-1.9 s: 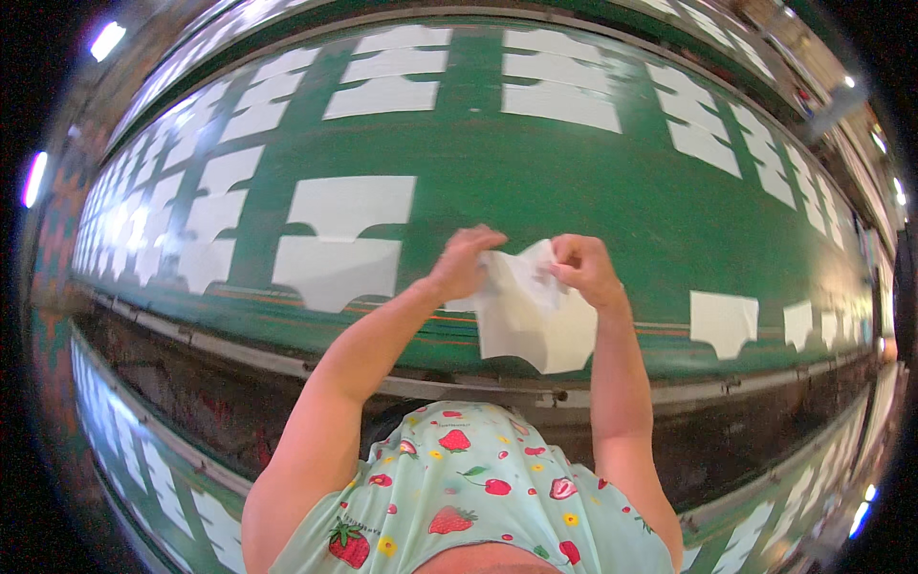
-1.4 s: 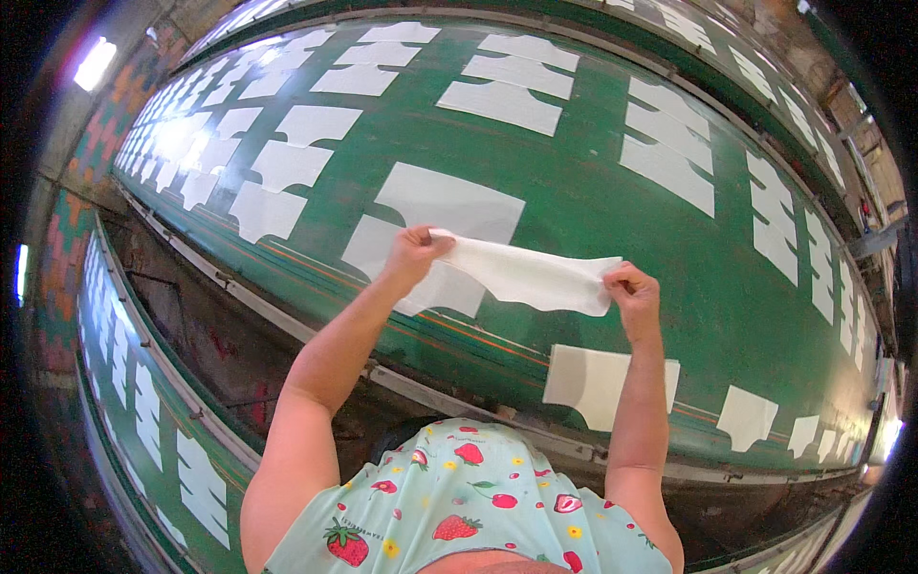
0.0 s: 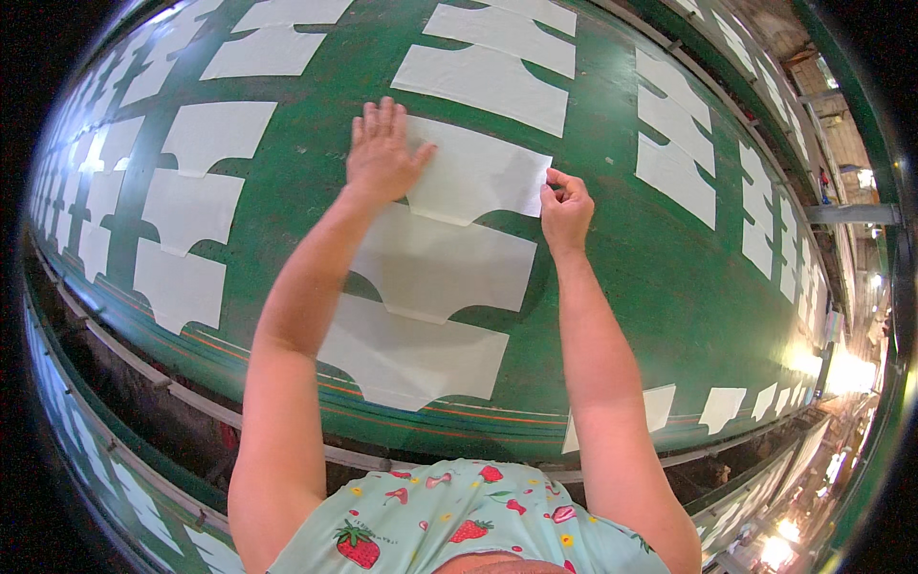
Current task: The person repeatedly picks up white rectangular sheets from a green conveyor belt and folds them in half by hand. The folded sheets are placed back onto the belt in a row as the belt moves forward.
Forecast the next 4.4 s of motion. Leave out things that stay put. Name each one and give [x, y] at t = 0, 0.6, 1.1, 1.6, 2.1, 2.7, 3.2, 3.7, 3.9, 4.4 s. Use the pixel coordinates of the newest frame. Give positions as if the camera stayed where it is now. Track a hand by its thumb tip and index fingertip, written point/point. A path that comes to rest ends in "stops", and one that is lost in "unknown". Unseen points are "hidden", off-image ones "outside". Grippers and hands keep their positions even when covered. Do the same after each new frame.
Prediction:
thin stack of white fabric sheets: [648, 409] [648, 409] [612, 415] [624, 423] [613, 408] [650, 435] [707, 409] [722, 392] [717, 386] [716, 376]
left hand: [429, 144]/[397, 104] [596, 301]/[597, 247] [556, 384]/[570, 340] [567, 387]/[568, 359] [572, 391]/[565, 357] [582, 401]/[600, 384] outside/[759, 567] [808, 544]/[791, 540] [817, 527]/[799, 524] [765, 416]/[757, 410]
right hand: [545, 188]/[547, 174] [606, 320]/[606, 310] [664, 387]/[674, 375] [655, 385]/[656, 376] [652, 379]/[657, 369] [687, 418]/[690, 414] [732, 398]/[734, 390] [746, 382]/[749, 372] [747, 374]/[749, 363] [747, 361]/[751, 358]

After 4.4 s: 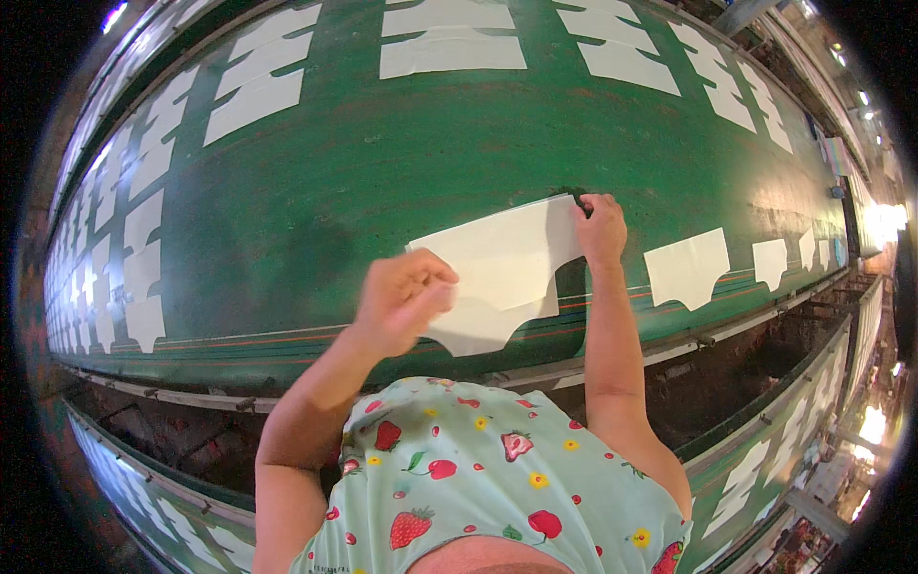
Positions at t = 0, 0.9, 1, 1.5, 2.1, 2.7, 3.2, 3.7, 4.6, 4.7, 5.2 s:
thin stack of white fabric sheets: [499, 255] [520, 240] stops
white fabric sheet: hidden [509, 245] [486, 260] [332, 354] [250, 345] [256, 292] stops
left hand: [451, 289]/[452, 282] [490, 294]/[477, 244] [487, 272]/[471, 230] [288, 346]/[291, 337] [190, 346]/[192, 343] [204, 279]/[202, 279] [204, 281]/[201, 280] [204, 278]/[201, 278] [203, 279]/[202, 278] [204, 278]/[202, 278] [206, 279]/[186, 266]
right hand: [575, 207]/[585, 201] [561, 231]/[566, 229] [514, 268]/[521, 269] [385, 408]/[381, 404] [309, 321]/[300, 319] [309, 278]/[303, 264] [310, 279]/[307, 267] [306, 272]/[307, 261] [309, 287]/[303, 263] stops

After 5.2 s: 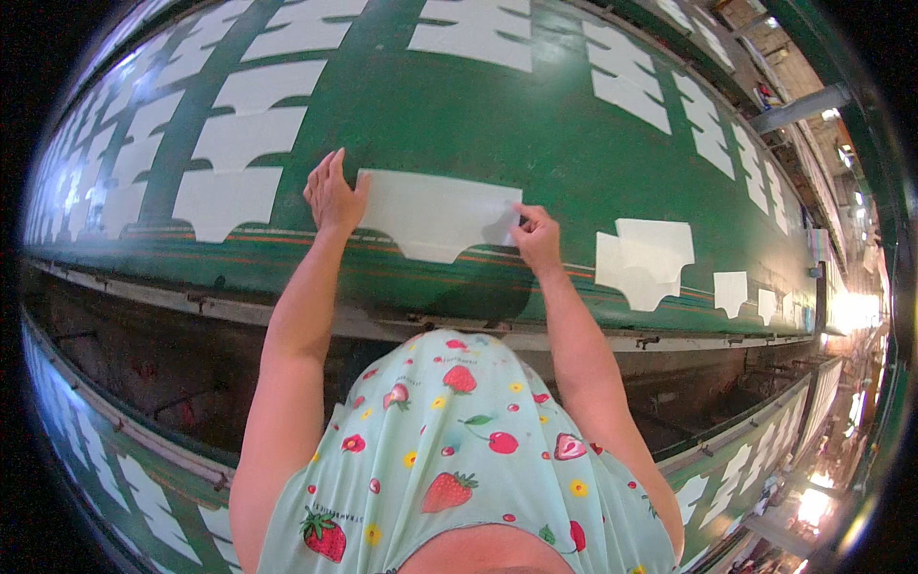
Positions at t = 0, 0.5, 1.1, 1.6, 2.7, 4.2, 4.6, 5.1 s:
white fabric sheet: [438, 212] [420, 205] [444, 214] stops
white fabric sheet: hidden hidden hidden [640, 241] [585, 264] [440, 185] [445, 151] [448, 149]
left hand: [363, 176]/[341, 151] [484, 255]/[471, 203] [536, 246]/[529, 196] [535, 258]/[527, 217] [579, 224]/[581, 221] [367, 153]/[368, 151] [374, 119]/[372, 117] [372, 116]/[371, 118]
right hand: [511, 228]/[513, 206] [510, 227]/[510, 206] [626, 224]/[623, 213] [683, 231]/[685, 221] [578, 236]/[572, 227] [513, 199]/[515, 198] [521, 161]/[524, 169] [517, 157]/[522, 170]

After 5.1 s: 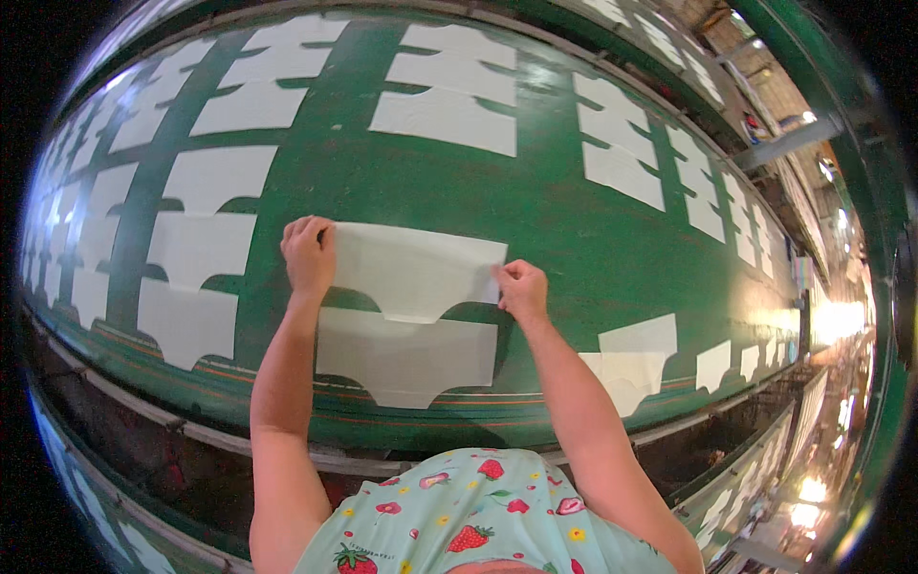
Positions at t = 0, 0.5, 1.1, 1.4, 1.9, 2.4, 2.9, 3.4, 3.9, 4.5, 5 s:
thin stack of white fabric sheets: [640, 340] [640, 340] [640, 340] [640, 340] [624, 334] [645, 348] [663, 405] [566, 385] [441, 261] [427, 193] [424, 188]
left hand: [329, 225]/[328, 227] [412, 293]/[384, 240] [458, 306]/[447, 252] [374, 276]/[336, 241] [555, 352]/[556, 332] [611, 367]/[607, 332] [596, 396]/[590, 392] [492, 380]/[491, 373] [353, 217]/[351, 218] [353, 158]/[347, 157] [352, 154]/[345, 149]
right hand: [494, 267]/[500, 280] [491, 265]/[496, 276] [579, 302]/[576, 292] [648, 338]/[651, 331] [662, 322]/[660, 321] [660, 329]/[663, 330] [695, 376]/[699, 368] [613, 340]/[616, 340] [524, 263]/[523, 249] [504, 206]/[502, 187] [500, 202]/[501, 181]

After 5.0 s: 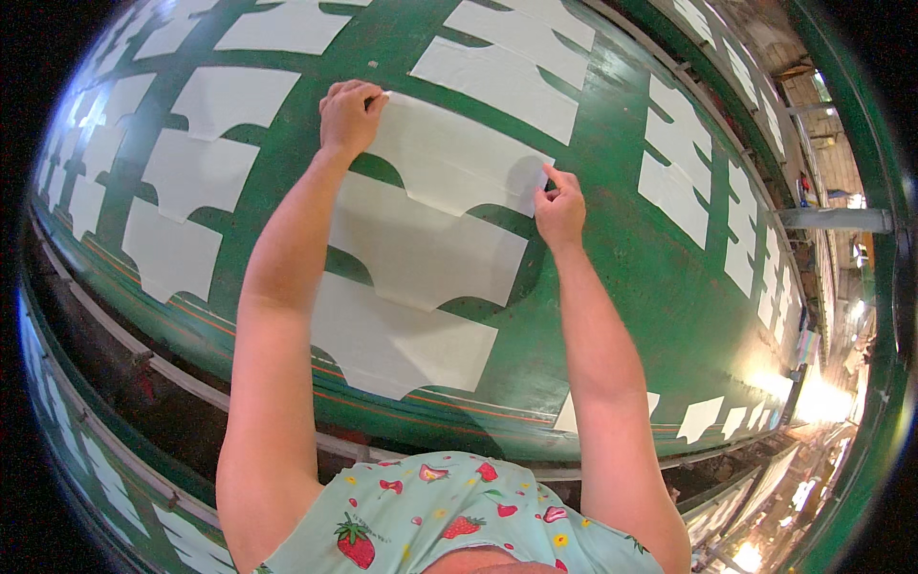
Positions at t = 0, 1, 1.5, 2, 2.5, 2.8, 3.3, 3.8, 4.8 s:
thin stack of white fabric sheets: [568, 416] [568, 416] [568, 416] [595, 395] [579, 433] [642, 429] [691, 402] stops
white fabric sheet: hidden hidden hidden hidden hidden hidden hidden [687, 396] [666, 441]
left hand: [384, 98]/[378, 91] [569, 311]/[583, 271] [535, 360]/[539, 324] [551, 389]/[548, 353] [567, 399]/[587, 389] [613, 409]/[616, 406] [671, 398]/[670, 386] [675, 414]/[682, 396] [645, 423]/[655, 418]
right hand: [537, 191]/[545, 168] [519, 366]/[522, 355] [640, 381]/[644, 376] [633, 394]/[637, 388] [602, 471]/[600, 464] [666, 442]/[670, 434] [715, 394]/[719, 387] [708, 376]/[707, 375] [674, 465]/[678, 461]

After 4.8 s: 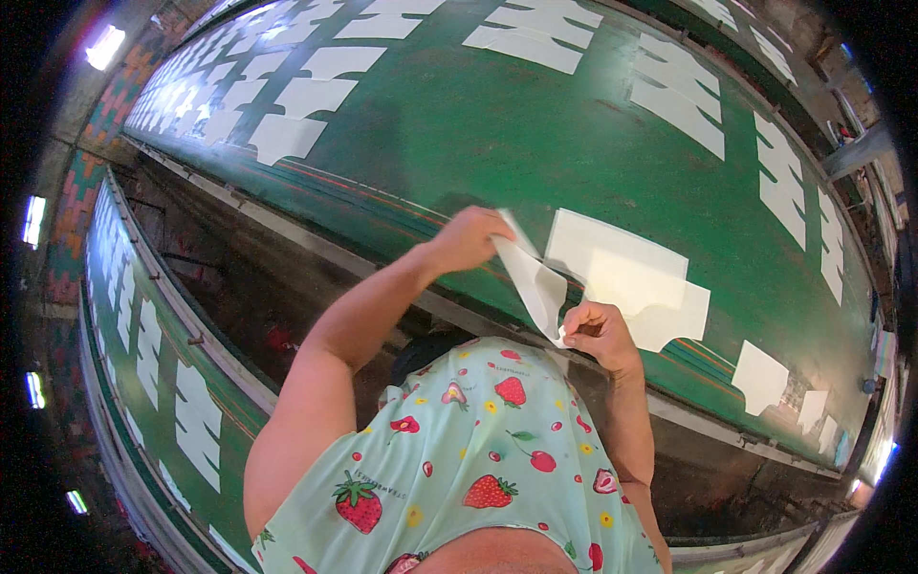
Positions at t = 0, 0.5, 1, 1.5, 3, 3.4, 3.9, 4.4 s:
white fabric sheet: [534, 280] [408, 233] [433, 182] [433, 178] [445, 184] [433, 180] stops
white fabric sheet: hidden hidden hidden hidden hidden hidden [608, 261] [571, 258]
left hand: [494, 244]/[511, 240] [355, 193]/[354, 195] [392, 150]/[389, 150] [392, 148]/[389, 149] [434, 192]/[426, 149] [522, 237]/[524, 187] [533, 228]/[527, 185] [574, 246]/[573, 226]
right hand: [562, 339]/[567, 331] [509, 258]/[507, 253] [518, 211]/[521, 201] [521, 209]/[526, 201] [517, 206]/[521, 193] [568, 224]/[569, 210] [684, 264]/[688, 260] [567, 227]/[571, 226]

